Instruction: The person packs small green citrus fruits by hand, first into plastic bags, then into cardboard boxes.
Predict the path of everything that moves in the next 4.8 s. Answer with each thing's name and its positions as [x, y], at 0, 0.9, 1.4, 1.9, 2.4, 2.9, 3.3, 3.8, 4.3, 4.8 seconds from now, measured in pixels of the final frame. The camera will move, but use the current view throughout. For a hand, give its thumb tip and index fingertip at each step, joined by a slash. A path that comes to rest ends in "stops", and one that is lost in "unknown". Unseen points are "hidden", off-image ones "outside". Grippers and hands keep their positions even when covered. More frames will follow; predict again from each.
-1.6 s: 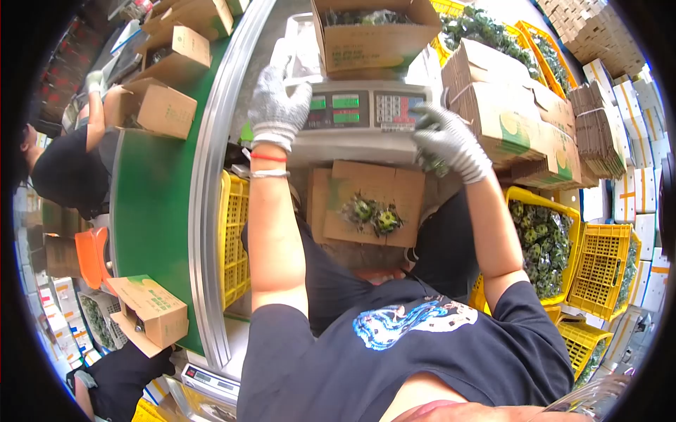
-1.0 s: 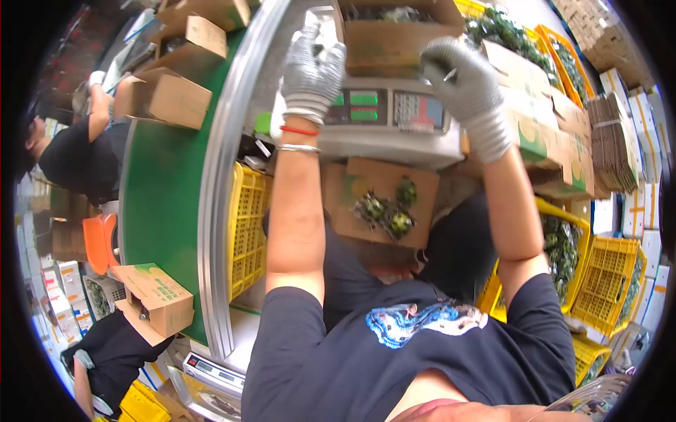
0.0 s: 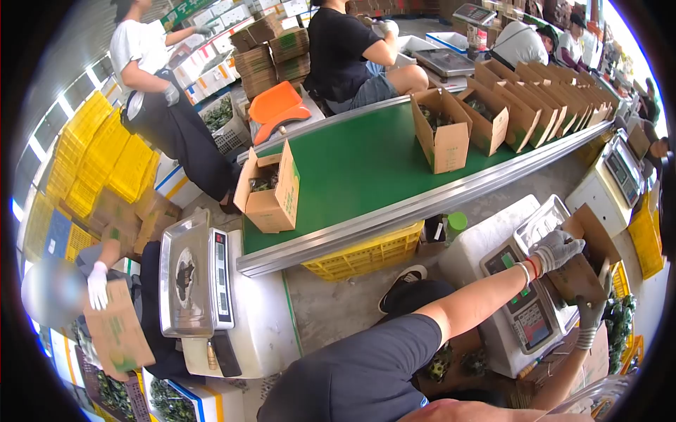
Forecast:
open cardboard box of bagged citrus: [583, 258] [415, 152] [417, 135] stops
cardboard box with green print: [463, 364] [463, 364] [463, 364] [463, 364] [463, 364] [442, 354] [442, 352] [472, 324] [433, 333] [438, 326]
bunch of bagged green citrus: [439, 362] [439, 362] [439, 362] [447, 356] [434, 359] [457, 367] [463, 365] [446, 368] stops
left hand: [580, 244]/[569, 254] [420, 147]/[382, 148] [413, 125]/[389, 123] [445, 351]/[447, 333] [439, 341]/[444, 324] [424, 320]/[421, 317] [427, 319]/[431, 304] [408, 314]/[420, 301] [405, 349]/[401, 318] [417, 346]/[422, 319]
right hand: [584, 294]/[598, 276] [401, 208]/[442, 183] [430, 357]/[469, 343] [436, 363]/[473, 350] [431, 360]/[445, 352] [456, 364]/[471, 353] [463, 362]/[479, 354] [522, 364]/[525, 344] [464, 341]/[479, 309] [459, 332]/[479, 297]

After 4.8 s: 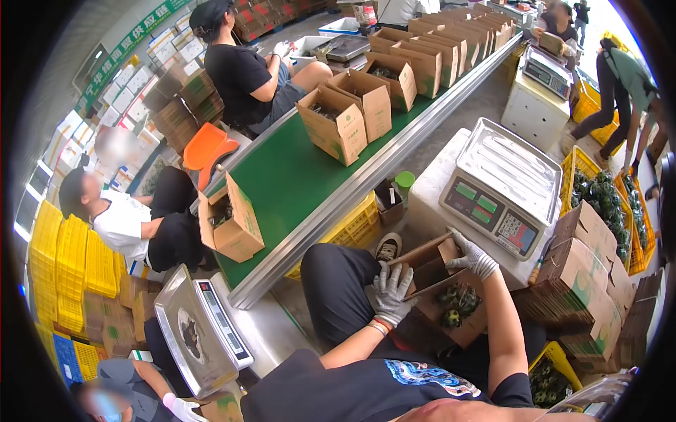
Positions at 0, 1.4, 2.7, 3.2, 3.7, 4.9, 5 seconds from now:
cardboard box with green print: [425, 268] [446, 259] [472, 295] [485, 289] [541, 352] outside outside
bunch of bagged green citrus: [456, 306] [456, 306] hidden [451, 291] hidden [518, 402] [516, 403]
left hand: [419, 297]/[409, 271] [414, 261]/[399, 251] [413, 269]/[425, 266] [454, 280]/[468, 286] [511, 315]/[517, 326] [522, 389]/[521, 393] [520, 389]/[519, 393]
right hand: [449, 266]/[451, 230] [454, 248]/[455, 239] [445, 304]/[458, 278] [504, 409]/[524, 408] outside outside outside

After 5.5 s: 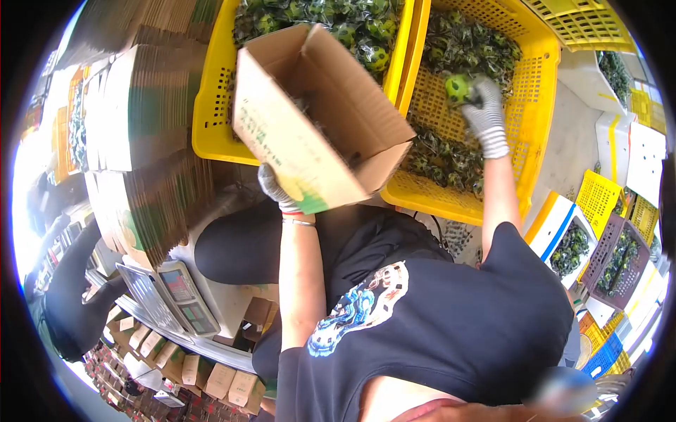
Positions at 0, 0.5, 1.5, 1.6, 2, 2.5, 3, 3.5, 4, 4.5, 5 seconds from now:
cardboard box with green print: [315, 121] [251, 135] [316, 117] [308, 117] [216, 129] [233, 181] [152, 301] [144, 294] stops
green citrus in plastic bag: [457, 88] [264, 149] hidden hidden hidden hidden hidden hidden hidden hidden hidden
green citrus in plastic bag: hidden hidden [371, 96] [295, 151] [193, 143] hidden hidden hidden hidden hidden hidden
left hand: [262, 168]/[274, 141] [246, 177]/[263, 142] [249, 185]/[262, 145] [238, 192]/[254, 148] [224, 206]/[247, 156] [170, 297]/[155, 245] [156, 370]/[141, 354] [156, 357]/[150, 355] [168, 371]/[164, 364] [172, 373]/[167, 370] [158, 348]/[153, 343]
right hand: [465, 102]/[469, 83] [418, 71]/[416, 51] [375, 156]/[379, 69] [359, 196]/[350, 88] [279, 274]/[286, 189] [306, 253]/[297, 165] [183, 308]/[129, 283] [147, 289]/[119, 283] [186, 208]/[178, 193] [294, 126]/[282, 108] [287, 143]/[283, 122]

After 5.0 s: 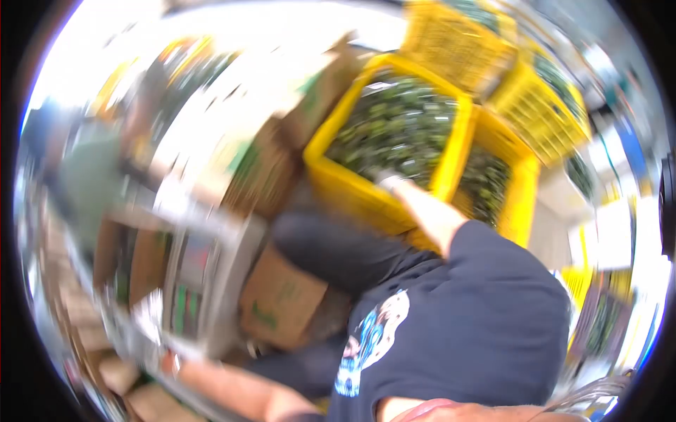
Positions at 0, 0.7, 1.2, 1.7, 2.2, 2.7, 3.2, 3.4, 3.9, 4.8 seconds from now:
cardboard box with green print: [132, 258] [132, 258] [124, 260] [126, 259] [125, 259] [214, 420] outside stops
left hand: [124, 294]/[118, 286] [234, 186]/[224, 178] [115, 255]/[108, 246] [96, 302]/[93, 289] [119, 320]/[115, 308] outside outside [247, 331]/[237, 337] [264, 337]/[266, 336] [273, 352]/[262, 353]
right hand: [371, 190]/[369, 177] [239, 273]/[219, 260] [151, 244]/[128, 209] [143, 247]/[123, 232] [143, 262]/[128, 245] outside/[196, 413] [254, 324]/[239, 303] [289, 250]/[296, 239] [285, 279]/[276, 259] [275, 292]/[262, 259]

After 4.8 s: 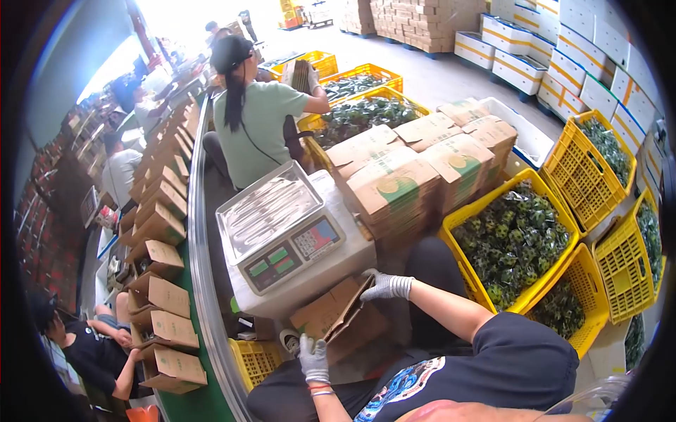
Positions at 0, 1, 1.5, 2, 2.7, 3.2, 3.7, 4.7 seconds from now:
cardboard box with green print: [346, 313] [336, 318] [336, 317] [337, 309] [368, 296] [539, 248] [541, 272] [521, 284]
left hand: [319, 339]/[307, 335] [338, 311]/[313, 311] [326, 319]/[295, 318] [326, 317]/[305, 313] [354, 294]/[332, 269] [531, 227]/[524, 222] [537, 247]/[531, 248] [517, 257]/[512, 256]
right hand: [361, 299]/[365, 273] [357, 319]/[354, 308] [359, 315]/[341, 305] [350, 295]/[349, 273] [543, 311]/[554, 306] [567, 315]/[579, 317] [553, 325]/[560, 323] [553, 314]/[560, 312]

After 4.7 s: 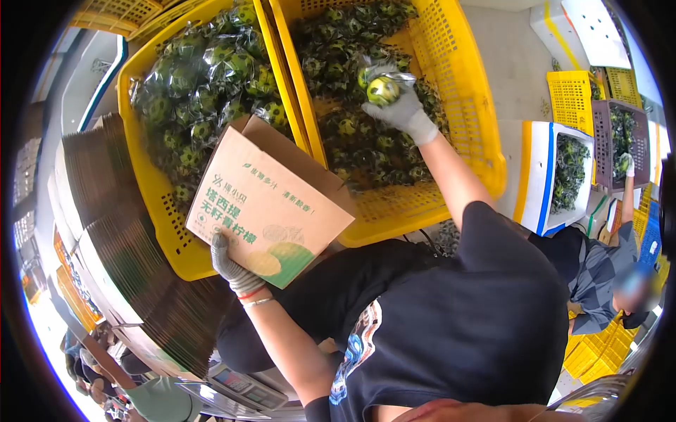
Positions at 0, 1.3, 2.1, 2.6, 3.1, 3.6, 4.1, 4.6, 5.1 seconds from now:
cardboard box with green print: [269, 203] [260, 218] [234, 226] [221, 242] [235, 227] [215, 299] [202, 393] outside [229, 421]
green citrus in plastic bag: [382, 90] hidden [253, 234] [245, 246] [255, 234] hidden hidden hidden hidden
green citrus in plastic bag: hidden hidden hidden [366, 142] [366, 130] [167, 398] [212, 400] outside outside
left hand: [217, 236]/[218, 211] [208, 262]/[214, 232] [201, 277]/[206, 246] [199, 286]/[203, 251] [195, 281]/[200, 251] [196, 339]/[181, 294] [233, 405]/[204, 393] outside outside
right hand: [363, 108]/[368, 81] [373, 154]/[370, 134] [370, 136]/[366, 103] [378, 153]/[372, 127] [372, 142]/[358, 111] [206, 373]/[158, 390] outside [235, 416]/[195, 415] [221, 411]/[196, 413]

